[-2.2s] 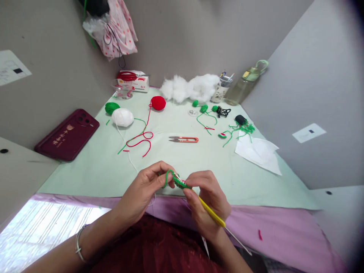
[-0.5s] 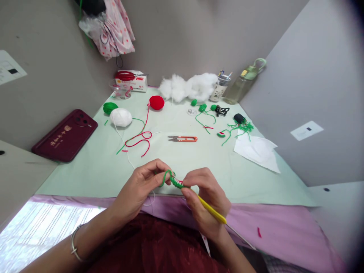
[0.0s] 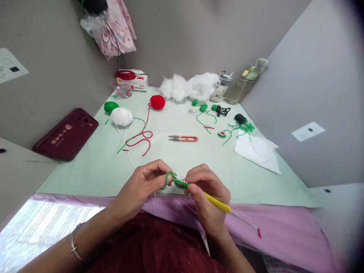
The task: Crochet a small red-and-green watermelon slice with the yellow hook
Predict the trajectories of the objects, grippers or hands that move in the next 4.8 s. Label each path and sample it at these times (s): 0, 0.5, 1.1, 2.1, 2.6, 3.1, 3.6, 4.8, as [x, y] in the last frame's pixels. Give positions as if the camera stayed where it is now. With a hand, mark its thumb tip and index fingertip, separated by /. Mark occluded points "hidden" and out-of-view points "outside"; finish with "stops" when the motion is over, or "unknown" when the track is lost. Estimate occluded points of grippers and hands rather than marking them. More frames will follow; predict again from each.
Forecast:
yellow crochet hook: [217, 203] [214, 194] [219, 187] [222, 186] [216, 192] [222, 188] [215, 176] [211, 188]
crocheted watermelon slice with green yarn tail: [180, 183] [183, 184] [194, 179] [193, 165] [187, 167] [180, 161] [184, 170] [182, 171]
left hand: [173, 174]/[170, 182] [177, 177]/[173, 186] [169, 179]/[169, 214] [143, 144]/[159, 163] [181, 162]/[180, 167] [176, 155]/[170, 164] [182, 162]/[174, 169] [186, 172]/[181, 182]
right hand: [187, 183]/[188, 186] [191, 179]/[190, 181] [201, 168]/[193, 173] [201, 155]/[195, 161] [194, 161]/[189, 163] [202, 161]/[193, 174] [208, 157]/[198, 173] [190, 164]/[182, 168]

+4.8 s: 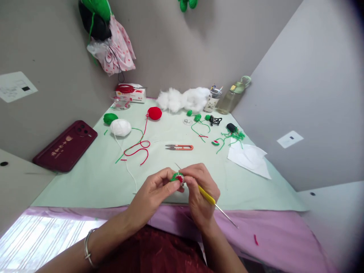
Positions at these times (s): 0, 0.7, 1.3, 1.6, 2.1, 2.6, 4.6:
crocheted watermelon slice with green yarn tail: [178, 179] [176, 177] [179, 177] [175, 183] [177, 185] [177, 189] [176, 183]
left hand: [182, 179]/[177, 190] [175, 174]/[175, 177] [179, 176]/[174, 175] [178, 176]/[174, 180] [175, 177]/[174, 180] [179, 185]/[173, 187] unknown
right hand: [185, 172]/[178, 176] [179, 176]/[175, 175] [181, 178]/[184, 176] [177, 184]/[182, 184] [180, 186]/[187, 189] [180, 189]/[187, 193] [178, 184]/[185, 185]

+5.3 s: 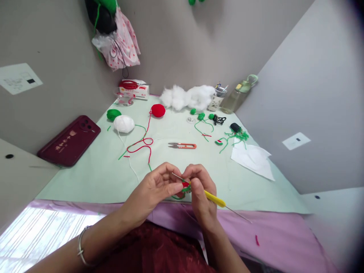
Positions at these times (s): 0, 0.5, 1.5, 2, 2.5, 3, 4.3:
yellow crochet hook: [211, 196] [206, 183] [202, 187] [204, 188] [213, 189] [209, 193] [224, 186]
crocheted watermelon slice with green yarn tail: [185, 187] [181, 178] [179, 178] [179, 178] [187, 179] [182, 182] [179, 181]
left hand: [187, 183]/[182, 179] [179, 177]/[172, 169] [178, 175]/[176, 177] [181, 178]/[172, 176] [167, 159]/[157, 182] [126, 140]/[149, 150] [182, 176]/[181, 172]
right hand: [191, 178]/[183, 180] [185, 175]/[185, 176] [178, 180]/[181, 181] [183, 179]/[184, 180] [189, 179]/[195, 181] [184, 182]/[190, 184] [205, 177]/[196, 175]

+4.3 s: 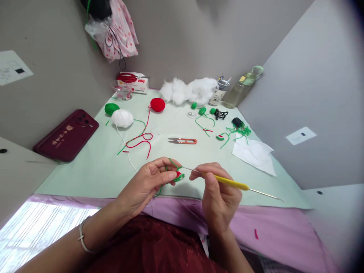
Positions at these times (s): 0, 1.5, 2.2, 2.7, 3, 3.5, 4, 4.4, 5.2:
yellow crochet hook: [226, 181] [225, 183] [218, 182] [221, 182] [220, 182] [222, 182] [227, 185] [221, 172] [222, 178]
right hand: [206, 172]/[197, 170] [204, 173]/[193, 176] [198, 175]/[188, 183] [200, 173]/[189, 180] [200, 173]/[189, 180] [201, 173]/[190, 180] [205, 174]/[194, 180] [207, 167]/[198, 172] [202, 171]/[193, 175]

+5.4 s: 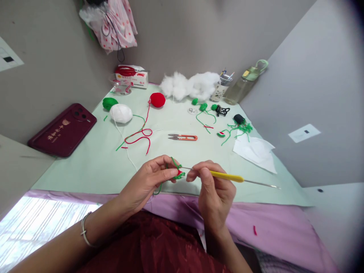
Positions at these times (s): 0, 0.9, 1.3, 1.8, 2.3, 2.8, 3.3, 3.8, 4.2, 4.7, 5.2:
yellow crochet hook: [224, 176] [215, 181] [209, 196] [212, 206] [215, 214] [212, 209] [203, 218] [191, 218] [183, 215] [181, 207] [184, 203]
crocheted watermelon slice with green yarn tail: [180, 174] [180, 175] [180, 173] [174, 167] [172, 167] [174, 165] [170, 165] [172, 164] [171, 163] [171, 161] [175, 168]
left hand: [183, 169]/[178, 169] [183, 171]/[184, 158] [185, 174]/[184, 153] [177, 167]/[174, 148] [170, 169]/[175, 148] [168, 169]/[181, 157] [168, 167]/[174, 150] [171, 165]/[171, 149] [170, 165]/[171, 151] [171, 162]/[169, 145] [174, 170]/[176, 148]
right hand: [202, 168]/[192, 172] [197, 173]/[187, 175] [188, 177]/[181, 172] [187, 188]/[179, 182] [191, 195]/[180, 187] [187, 191]/[177, 184] [184, 192]/[172, 184] [174, 187]/[164, 178] [175, 187]/[159, 184] [175, 184]/[162, 179] [176, 182]/[165, 182]

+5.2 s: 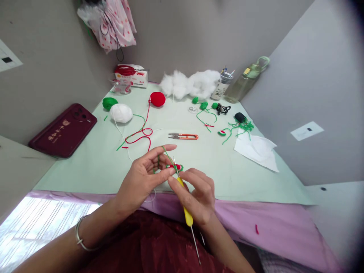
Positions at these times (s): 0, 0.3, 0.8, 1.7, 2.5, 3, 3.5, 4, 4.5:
yellow crochet hook: [185, 203] [207, 201] [221, 200] [214, 174] [209, 167] [202, 168] [204, 167] [204, 165] [218, 171]
crocheted watermelon slice with green yarn tail: [176, 168] [172, 172] [169, 168] [177, 175] [180, 182] [176, 184] [176, 188] [172, 184] [172, 178]
left hand: [175, 170]/[176, 148] [176, 174]/[183, 153] [166, 169]/[179, 156] [181, 178]/[186, 160] [184, 183]/[190, 162] [183, 185]/[191, 169] [182, 189]/[192, 177] [178, 187]/[188, 183] [175, 177]/[182, 165]
right hand: [177, 182]/[166, 182] [190, 187]/[178, 180] [193, 186]/[184, 181] [202, 172]/[196, 174] [206, 165]/[197, 173] [200, 164]/[193, 175] [199, 164]/[194, 177] [196, 162]/[192, 174] [205, 164]/[199, 174]

